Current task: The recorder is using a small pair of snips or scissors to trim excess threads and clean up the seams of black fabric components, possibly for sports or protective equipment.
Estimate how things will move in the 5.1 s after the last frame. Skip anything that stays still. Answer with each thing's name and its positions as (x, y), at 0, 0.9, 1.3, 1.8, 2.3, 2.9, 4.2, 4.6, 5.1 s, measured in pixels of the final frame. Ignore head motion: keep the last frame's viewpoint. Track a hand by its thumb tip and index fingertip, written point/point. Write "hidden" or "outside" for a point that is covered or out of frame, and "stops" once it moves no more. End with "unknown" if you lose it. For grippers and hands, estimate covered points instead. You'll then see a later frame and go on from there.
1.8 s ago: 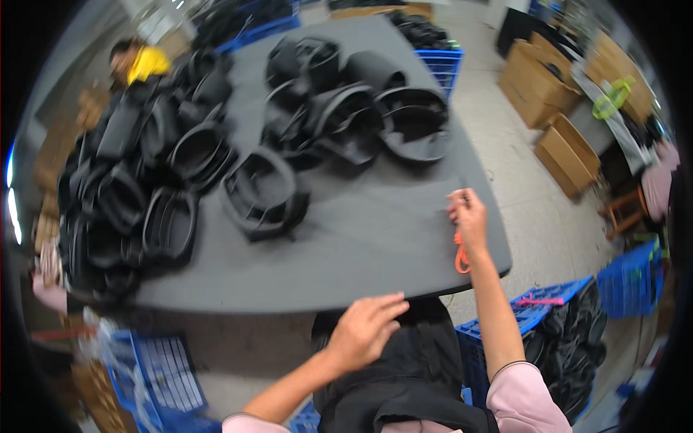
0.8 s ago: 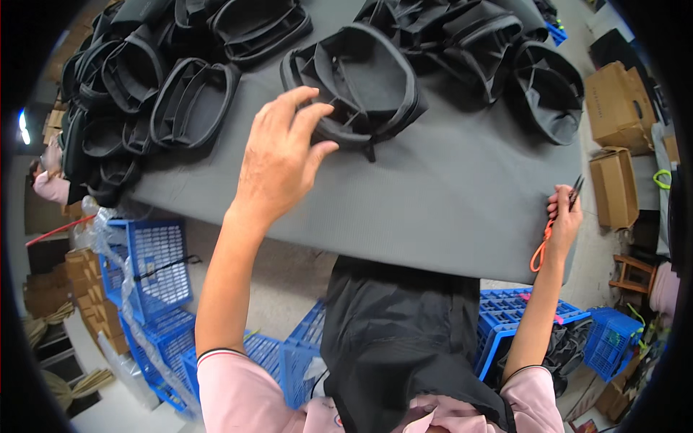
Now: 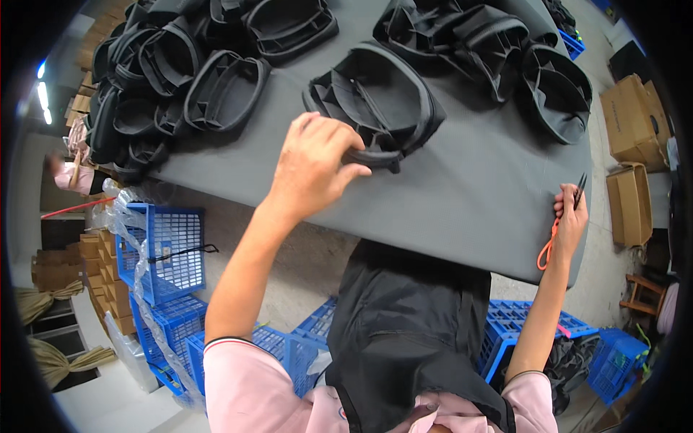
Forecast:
thread snips with orange cord: (579, 193) (573, 199) (576, 197) (575, 199) (607, 131) (538, 234) (472, 278) (471, 256) (461, 241)
black zippered fabric pouch: (374, 106) (343, 84) (300, 74) (289, 67) (295, 75) stops
black zippered fabric pouch: (484, 50) (484, 50) (484, 50) (484, 50) (484, 50) (464, 62) (366, 188) (366, 191) (367, 196)
left hand: (361, 168)/(355, 147) (311, 125)/(314, 108) (266, 120)/(262, 88) (318, 120)/(327, 98) (411, 116)/(422, 80) (431, 11)/(424, 5) (435, 216)/(414, 219) (433, 223)/(422, 217) (429, 224)/(420, 212)
right hand: (570, 187)/(561, 188) (568, 189)/(559, 193) (567, 190)/(559, 192) (568, 190)/(558, 194) (590, 112)/(568, 111) (523, 226)/(509, 229) (449, 270)/(454, 262) (461, 258)/(468, 241) (459, 249)/(468, 230)

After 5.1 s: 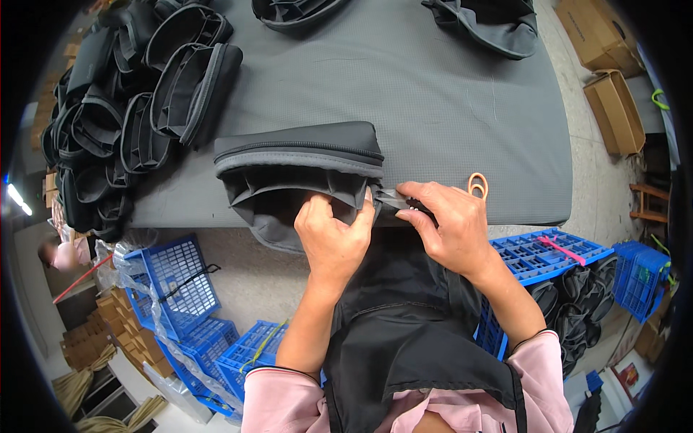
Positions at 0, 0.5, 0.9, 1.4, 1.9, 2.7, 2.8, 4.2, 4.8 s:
thread snips with orange cord: (403, 202) (400, 201) (409, 200) (405, 199) (406, 199) (413, 183) (414, 188) (404, 199) (412, 216)
right hand: (403, 212)/(406, 188) (405, 212)/(408, 196) (412, 210)/(417, 194) (407, 210)/(414, 194) (411, 210)/(421, 200) (395, 200)/(403, 194) (396, 202)/(404, 198) (406, 208)/(408, 190) (412, 224)/(412, 208)

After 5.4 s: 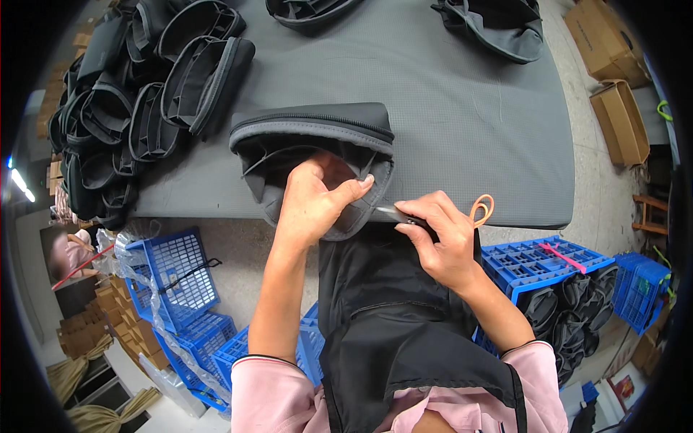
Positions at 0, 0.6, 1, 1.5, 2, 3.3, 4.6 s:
thread snips with orange cord: (403, 218) (388, 189) (384, 175) (396, 154) (443, 207) (427, 215) (470, 239)
black zippered fabric pouch: (312, 167) (296, 162) (306, 163) (312, 166) (324, 168) (338, 187) (326, 175)
left hand: (365, 180)/(353, 174) (337, 218)/(329, 181) (362, 214)/(346, 198) (379, 221)/(363, 213) (386, 214)/(384, 195) (392, 225)/(397, 210) (344, 108)/(362, 110)
right hand: (398, 224)/(402, 207) (370, 191)/(364, 177) (390, 188)/(394, 175) (393, 182)/(393, 167) (430, 214)/(439, 187) (426, 227)/(429, 203) (418, 243)/(455, 193)

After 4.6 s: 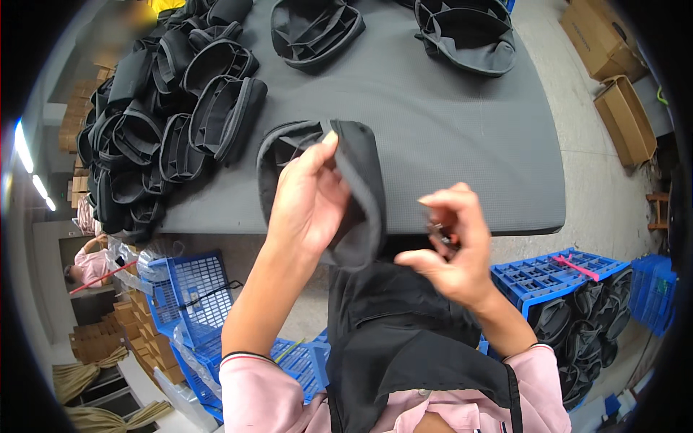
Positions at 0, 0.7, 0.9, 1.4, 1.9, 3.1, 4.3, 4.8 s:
thread snips with orange cord: (442, 237) (401, 90) (433, 92) (448, 134) (461, 196) (465, 201) (472, 187) (449, 192)
black zippered fabric pouch: (322, 189) (362, 169) (369, 164) (365, 170) (375, 176) (371, 177) (374, 168) (376, 170)
left hand: (332, 136)/(348, 137) (428, 151)/(402, 162) (439, 143)/(409, 156) (430, 136)/(412, 154) (427, 144)/(410, 163) (425, 142)/(408, 161) (423, 165)/(407, 164) (426, 169)/(410, 167)
right hand: (397, 243)/(423, 197) (380, 114)/(386, 111) (412, 102)/(418, 105) (424, 154)/(429, 145) (453, 202)/(460, 180) (452, 203)/(462, 186) (465, 194)/(471, 177) (457, 207)/(457, 186)

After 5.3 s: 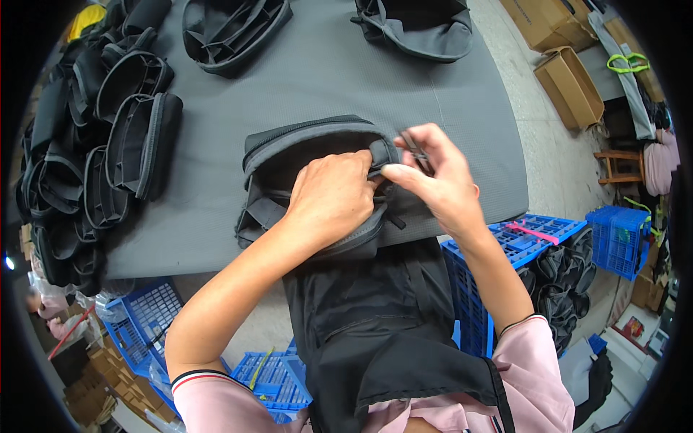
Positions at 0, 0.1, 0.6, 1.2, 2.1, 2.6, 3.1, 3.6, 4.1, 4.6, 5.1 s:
thread snips with orange cord: (417, 153) (399, 140) (392, 145) (402, 195) (398, 207) (391, 203) (410, 222) (396, 231) (450, 261) (425, 250) (349, 40)
black zippered fabric pouch: (316, 186) (317, 186) (315, 189) (297, 210) (299, 217) (300, 217) (310, 213) (313, 213) (358, 198) (42, 158) (96, 168)
left hand: (374, 179)/(354, 177) (373, 180)/(352, 175) (385, 191)/(362, 177) (357, 220)/(350, 189) (359, 240)/(353, 199) (357, 240)/(351, 200) (369, 202)/(358, 171) (365, 191)/(360, 165) (392, 238)/(389, 197) unknown
right hand: (384, 171)/(400, 148) (372, 165)/(391, 145) (385, 152)/(396, 130) (395, 208)/(400, 182) (393, 217)/(402, 195) (387, 212)/(395, 191) (400, 229)/(408, 212) (390, 239)/(399, 220) (434, 260)/(450, 251) (393, 241)/(397, 224) (323, 47)/(320, 61)

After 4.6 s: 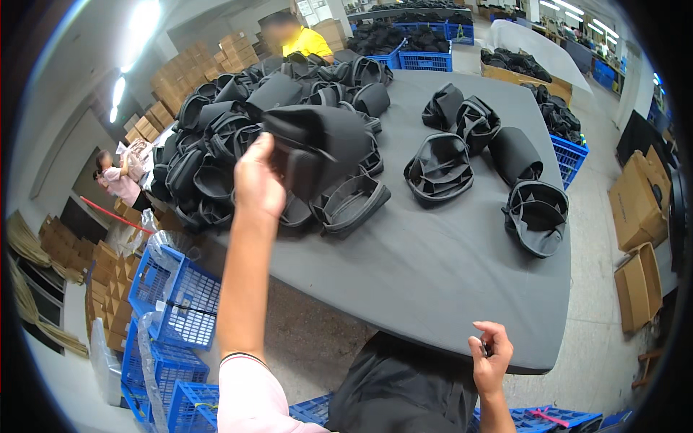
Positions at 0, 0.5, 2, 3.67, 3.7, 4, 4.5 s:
thread snips with orange cord: (485, 347) (496, 224) (507, 304) (462, 342) stops
black zippered fabric pouch: (312, 146) (301, 180) stops
black zippered fabric pouch: (439, 169) (439, 169) (450, 286) (421, 298) stops
left hand: (267, 140)/(278, 135) (290, 172)/(262, 158) (465, 337)/(467, 325) (453, 316)/(441, 301) stops
right hand: (471, 337)/(479, 327) (483, 222)/(477, 228) (487, 304)/(497, 302) (458, 347)/(465, 336) stops

